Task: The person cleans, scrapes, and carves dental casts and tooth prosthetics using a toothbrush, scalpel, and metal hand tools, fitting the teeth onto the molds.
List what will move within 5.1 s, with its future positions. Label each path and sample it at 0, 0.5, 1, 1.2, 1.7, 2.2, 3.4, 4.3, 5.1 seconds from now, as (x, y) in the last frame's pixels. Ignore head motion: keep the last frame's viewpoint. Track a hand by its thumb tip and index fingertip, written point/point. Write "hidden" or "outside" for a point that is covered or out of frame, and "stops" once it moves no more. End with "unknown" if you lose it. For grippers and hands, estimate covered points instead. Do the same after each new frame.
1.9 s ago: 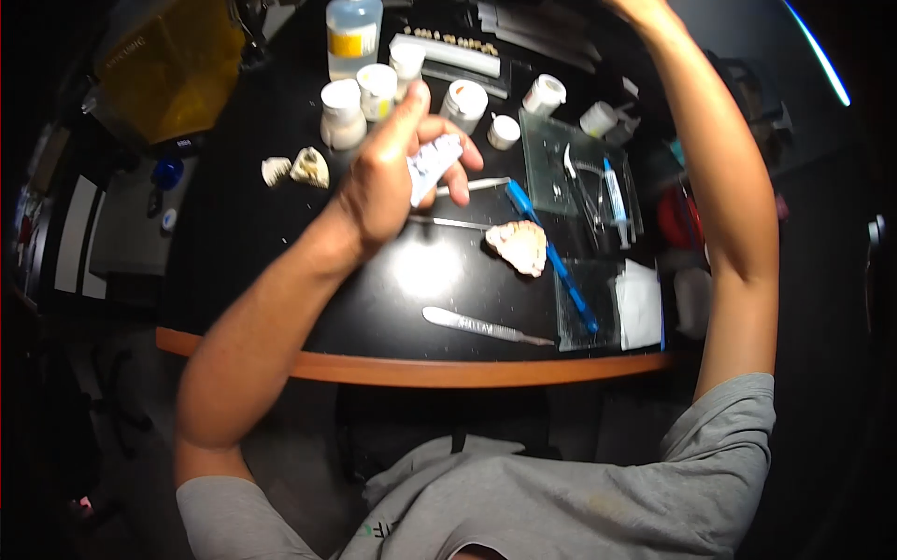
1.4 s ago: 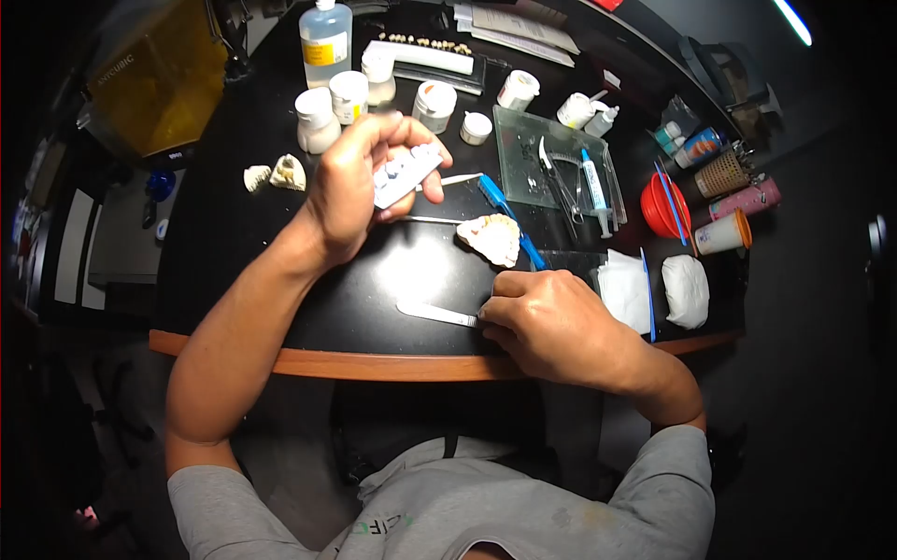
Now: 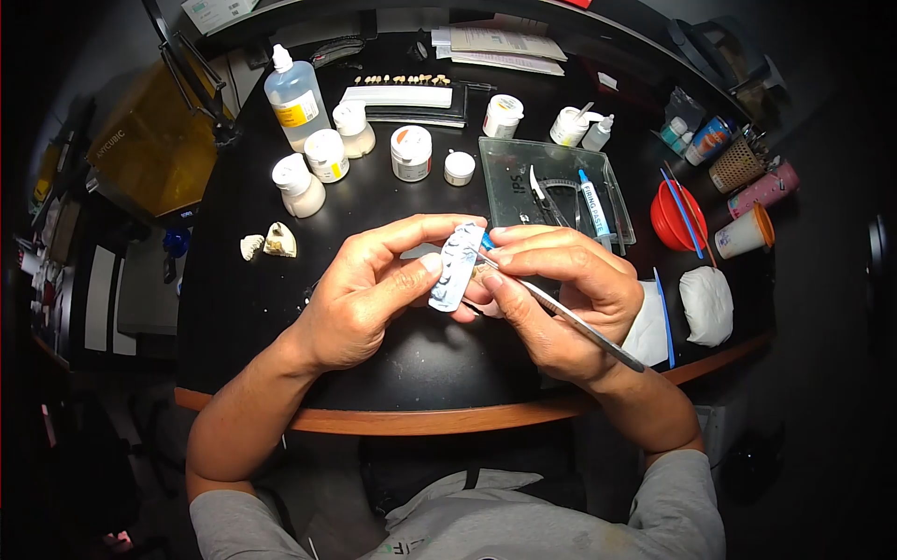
light blue dental cast: (455, 266) (470, 276) (473, 276) (472, 277) (474, 275) (474, 275) (475, 279) stops
flat-handled metal scalpel: (561, 311) (572, 322) (569, 335) (562, 335) (546, 347) (555, 335) (549, 346) (557, 346) (557, 348)
left hand: (439, 256)/(476, 224) (454, 268)/(482, 244) (453, 274)/(480, 241) (451, 264)/(481, 243) (451, 266)/(476, 243) (449, 263)/(481, 244) (452, 270)/(481, 248) stops
right hand: (488, 282)/(501, 266) (493, 284)/(516, 289) (493, 289)/(514, 295) (490, 289)/(513, 296) (479, 291)/(510, 304) (493, 284)/(518, 297) (481, 295)/(506, 306) (487, 296)/(518, 308) (488, 296)/(516, 311)

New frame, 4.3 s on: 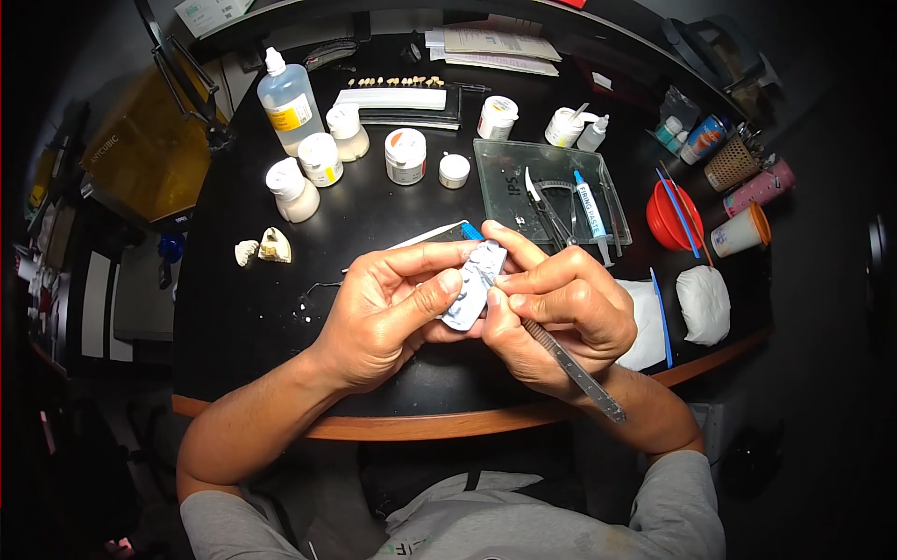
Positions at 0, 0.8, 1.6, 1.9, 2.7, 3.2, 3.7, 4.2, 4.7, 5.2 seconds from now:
light blue dental cast: (474, 284) (475, 286) (451, 247) (453, 253) (468, 265) (471, 269) (471, 272) (462, 281) stops
flat-handled metal scalpel: (555, 350) (556, 352) (553, 353) (568, 338) (554, 336) (559, 335) (568, 332) (563, 324) stops
left hand: (449, 275)/(479, 250) (452, 280)/(480, 255) (452, 277)/(453, 203) (455, 292)/(459, 209) (463, 306)/(473, 224) (464, 309)/(472, 226) (460, 311)/(477, 227) (451, 319)/(467, 242) stops
right hand: (484, 301)/(516, 312) (485, 301)/(513, 316) (484, 310)/(500, 313) (500, 291)/(517, 293) (485, 289)/(500, 285) (494, 287)/(506, 289) (498, 286)/(514, 289) (487, 294)/(510, 296) (491, 297)/(513, 302) (491, 295)/(511, 293)

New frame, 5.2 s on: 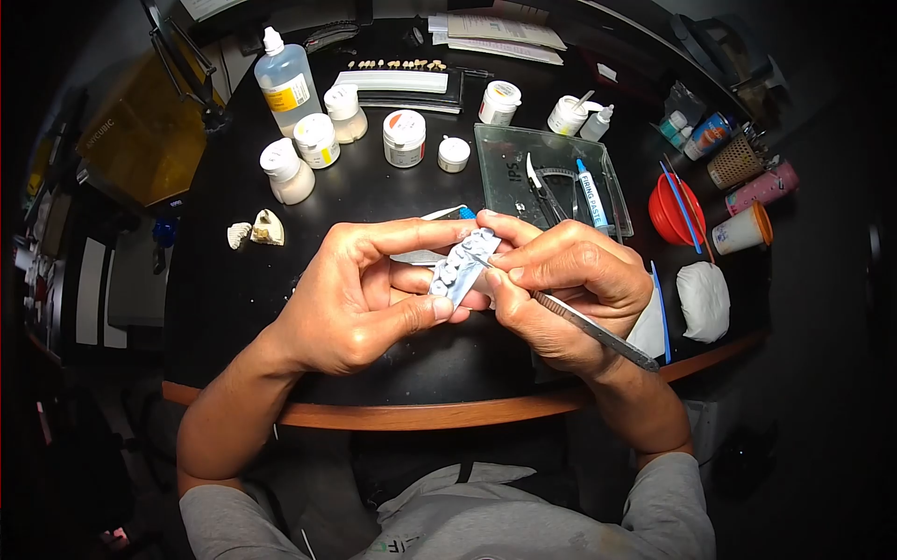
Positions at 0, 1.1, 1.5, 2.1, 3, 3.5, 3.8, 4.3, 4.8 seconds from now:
flat-handled metal scalpel: (569, 314) (572, 316) (576, 318) (578, 321) (581, 331) (571, 338) (573, 335) (576, 340) (578, 344)
right hand: (490, 282)/(511, 280) (491, 284)/(519, 290) (494, 285)/(518, 287) (494, 289)/(523, 300) (501, 288)/(525, 294) (488, 302)/(512, 295) (496, 302)/(517, 298) (500, 295)/(524, 304) (497, 304)/(520, 304)

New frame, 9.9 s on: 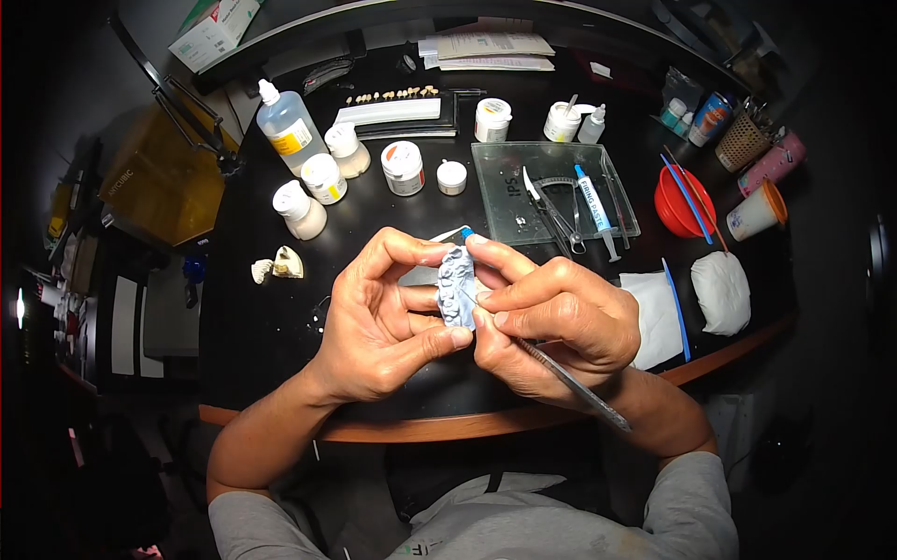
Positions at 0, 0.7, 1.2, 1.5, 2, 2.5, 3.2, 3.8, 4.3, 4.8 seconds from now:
light blue dental cast: (457, 288) (459, 290) (458, 291) (457, 289) (454, 292) (453, 293) (454, 293) (437, 266) (424, 279) (413, 392)
flat-handled metal scalpel: (549, 364) (549, 364) (560, 357) (567, 332) (561, 326) (561, 333) (564, 342) (556, 364) (607, 320) (516, 431)
left hand: (453, 335)/(440, 260) (453, 337)/(440, 266) (455, 339)/(442, 262) (446, 330)/(459, 256) (438, 325)/(460, 259) (437, 327)/(456, 260) (441, 333)/(458, 259) (452, 321)/(431, 235) (438, 317)/(448, 220) (441, 410)/(416, 350)
right hand: (472, 324)/(498, 320) (467, 329)/(499, 322) (481, 319)/(503, 321) (486, 307)/(509, 308) (489, 300)/(494, 301) (490, 306)/(498, 307) (490, 312)/(502, 317) (490, 323)/(507, 327) (531, 296)/(554, 292) (462, 420)/(469, 414)

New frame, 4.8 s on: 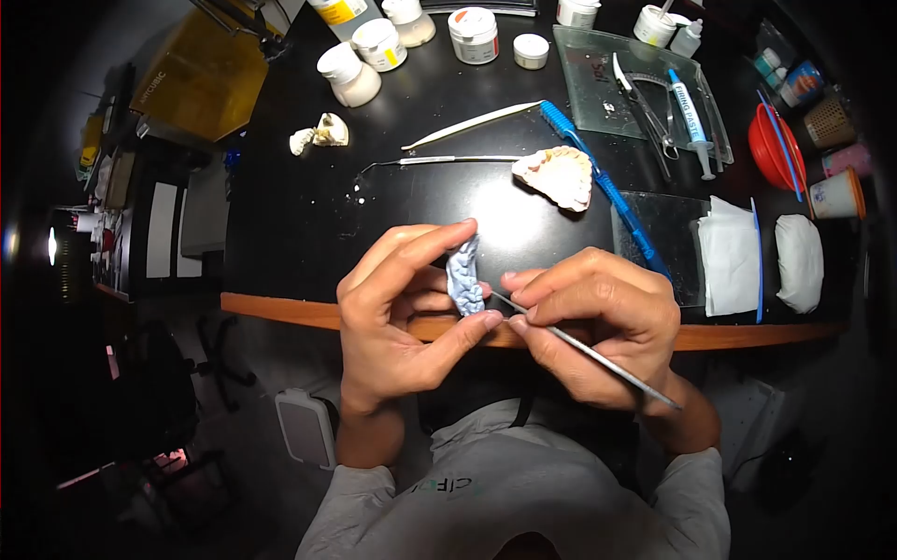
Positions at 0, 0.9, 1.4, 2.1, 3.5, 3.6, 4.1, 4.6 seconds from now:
light blue dental cast: (464, 277) (482, 285) (482, 289) (483, 289) (473, 284) (466, 279) stops
flat-handled metal scalpel: (586, 350) (571, 355) (566, 358) (576, 355) (591, 344) (591, 343) (585, 344) (577, 339)
left hand: (495, 307)/(476, 221) (478, 321)/(493, 247) (474, 325)/(493, 253) (474, 326)/(495, 257) (475, 323)/(478, 252) (470, 311)/(475, 248) (462, 299)/(479, 259) (466, 293)/(480, 260)
right hand: (521, 323)/(532, 315) (505, 321)/(520, 317) (504, 315)/(520, 320) (507, 315)/(527, 321) (522, 306)/(546, 315) (523, 305)/(547, 315) (516, 305)/(531, 311) (511, 308)/(524, 309)

